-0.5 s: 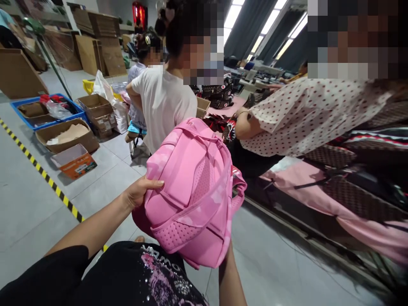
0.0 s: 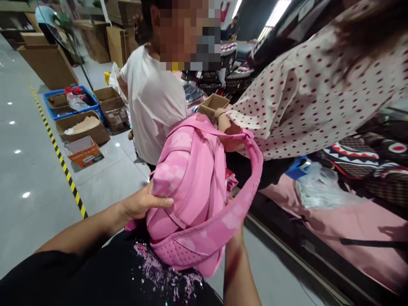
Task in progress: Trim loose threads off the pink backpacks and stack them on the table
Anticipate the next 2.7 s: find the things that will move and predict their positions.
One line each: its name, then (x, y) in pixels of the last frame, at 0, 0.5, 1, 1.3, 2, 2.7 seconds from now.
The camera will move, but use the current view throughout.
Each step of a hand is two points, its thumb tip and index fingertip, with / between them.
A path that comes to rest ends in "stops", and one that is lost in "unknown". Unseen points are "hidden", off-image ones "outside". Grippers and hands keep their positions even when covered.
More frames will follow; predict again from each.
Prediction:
pink backpack: (193, 194) (168, 227) (165, 206) (167, 203) (145, 221) outside
left hand: (174, 204)/(180, 187) (148, 224)/(158, 202) (142, 214)/(150, 193) (144, 213)/(152, 197) (119, 238)/(132, 212) outside
right hand: (227, 202)/(226, 198) (223, 224)/(226, 218) (185, 257)/(178, 241) (179, 256)/(171, 241) (152, 284)/(146, 262) outside

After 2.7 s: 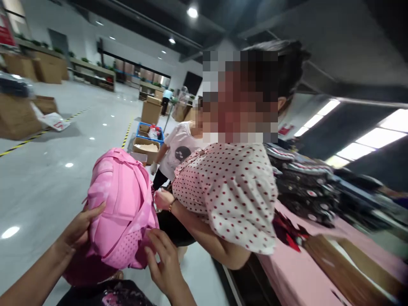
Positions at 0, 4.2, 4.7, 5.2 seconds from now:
pink backpack: (118, 214) (14, 66) (9, 61) outside
left hand: (112, 205)/(113, 196) (8, 71)/(4, 69) (3, 68)/(5, 68) outside

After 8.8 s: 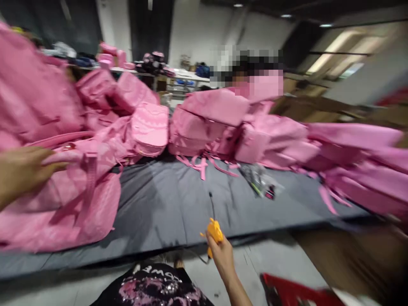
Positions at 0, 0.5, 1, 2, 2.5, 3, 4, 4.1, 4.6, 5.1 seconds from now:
yellow air blow gun: (214, 231) (253, 239) (255, 238) (260, 234) (213, 220) (233, 162) (191, 216) (191, 190) (208, 188) (230, 196)
pink backpack: hidden hidden (191, 210) (186, 207) (190, 200) (182, 206) (177, 197) stops
right hand: (206, 231)/(206, 225) (250, 237)/(246, 234) unknown

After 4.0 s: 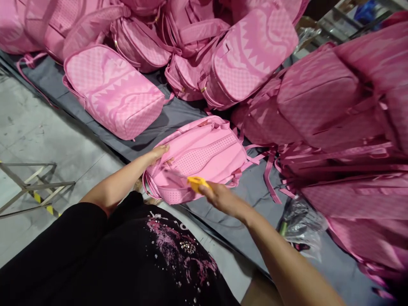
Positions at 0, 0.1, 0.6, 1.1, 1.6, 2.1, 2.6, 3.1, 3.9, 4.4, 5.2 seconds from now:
yellow air blow gun: (198, 184) (223, 164) (243, 178) (260, 207) (245, 216) (223, 220) (221, 224) (220, 199) (190, 199) (195, 209) (170, 219)
pink backpack: (199, 158) (195, 158) (196, 158) (196, 158) (201, 157) (201, 157) (206, 155) (207, 155) (203, 155) (206, 156) (208, 151)
left hand: (169, 146)/(173, 149) (171, 145)/(175, 149) (180, 152)/(184, 146) (183, 202)/(193, 187) (195, 178)/(195, 173) (200, 191)/(207, 172) (210, 166)/(208, 165) (211, 168)/(208, 166) (172, 149)/(179, 154) (176, 143)/(183, 154) (187, 150)/(187, 158)
right hand: (209, 171)/(208, 178) (210, 172)/(207, 181) (236, 182)/(230, 189) (259, 208)/(258, 225) (252, 219)/(246, 230) (221, 224)/(215, 230) (223, 227)/(211, 231) (223, 203)/(216, 207) (188, 200)/(189, 204) (191, 210)/(190, 214) (168, 222)/(167, 226)

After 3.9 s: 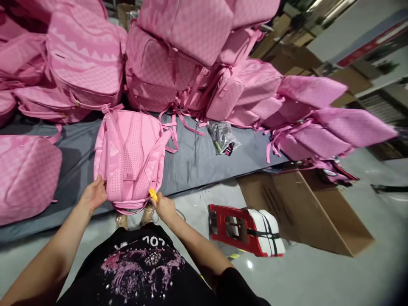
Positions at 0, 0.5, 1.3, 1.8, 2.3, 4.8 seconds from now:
yellow air blow gun: (154, 196) (164, 198) (155, 225) (149, 229) (159, 226) hidden
pink backpack: (130, 158) (134, 157) (129, 153) (131, 154) (144, 160) (149, 168)
left hand: (103, 177)/(113, 174) (101, 170)/(118, 170) (111, 167)/(122, 171) (142, 189)/(151, 170) (152, 213)/(157, 206) (154, 142)/(145, 155)
right hand: (151, 198)/(156, 199) (161, 202)/(164, 204) (154, 230)/(158, 233) (158, 226)/(163, 220) (158, 233)/(161, 229) unknown

